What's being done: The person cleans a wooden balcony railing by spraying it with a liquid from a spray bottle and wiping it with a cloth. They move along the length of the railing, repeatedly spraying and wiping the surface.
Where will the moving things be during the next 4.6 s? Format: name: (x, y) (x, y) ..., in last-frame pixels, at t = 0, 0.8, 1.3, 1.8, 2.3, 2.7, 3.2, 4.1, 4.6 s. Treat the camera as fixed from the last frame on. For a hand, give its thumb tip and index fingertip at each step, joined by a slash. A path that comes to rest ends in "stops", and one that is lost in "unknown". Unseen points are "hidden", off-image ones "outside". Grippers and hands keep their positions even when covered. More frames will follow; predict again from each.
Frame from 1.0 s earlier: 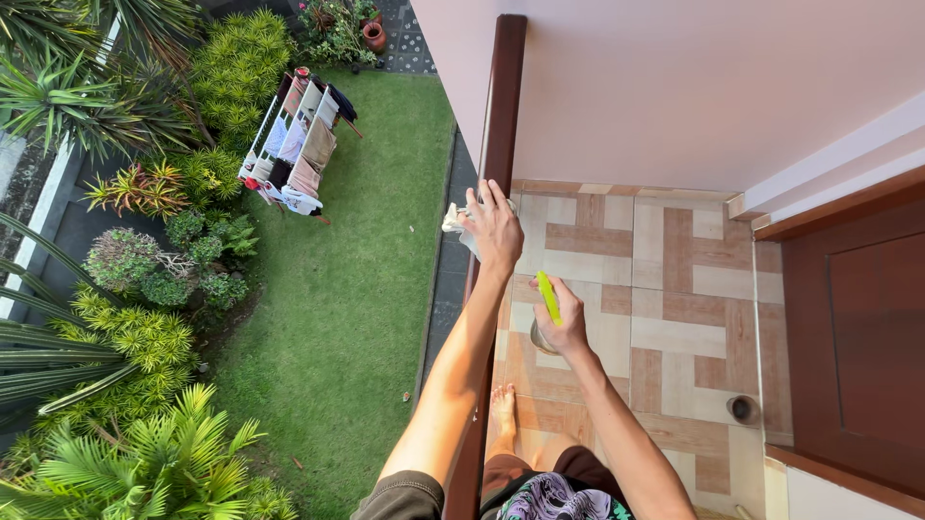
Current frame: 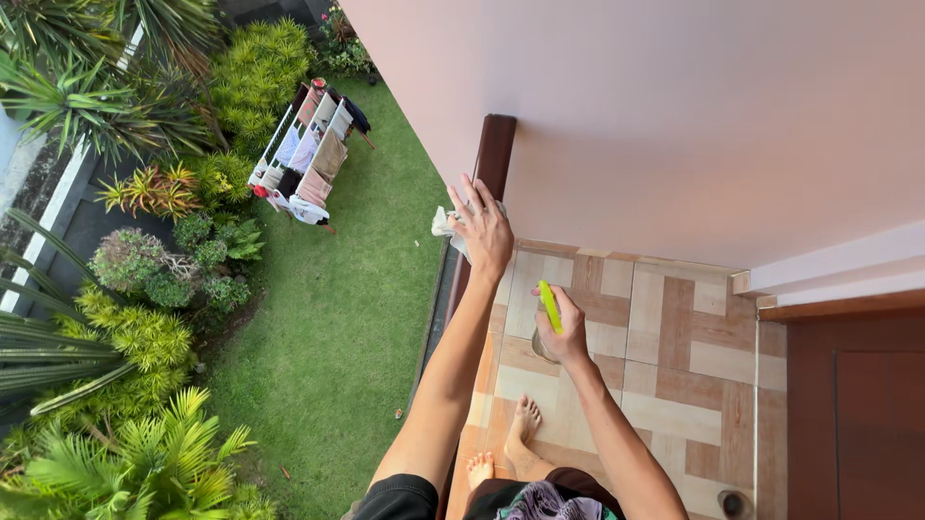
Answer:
light gray cleaning cloth: (454, 227) (459, 159) (464, 147) (503, 124) (488, 126) (491, 140) (497, 128) (480, 198) (589, 184)
spray bottle with yellow-green nozzle: (548, 321) (564, 247) (565, 228) (568, 229) (567, 226) (570, 229) (575, 232) (576, 242) (605, 254)
left hand: (494, 208)/(475, 180) (504, 143)/(480, 112) (512, 132)/(484, 99) (516, 134)/(472, 107) (489, 114)/(468, 117) (518, 166)/(494, 122) (518, 161)/(521, 133) (514, 220)/(504, 195) (588, 188)/(589, 150)
right hand: (544, 312)/(539, 291) (559, 238)/(554, 219) (560, 220)/(557, 200) (563, 219)/(560, 201) (563, 217)/(562, 198) (566, 220)/(564, 201) (571, 223)/(570, 202) (572, 233)/(569, 213) (603, 246)/(599, 212)

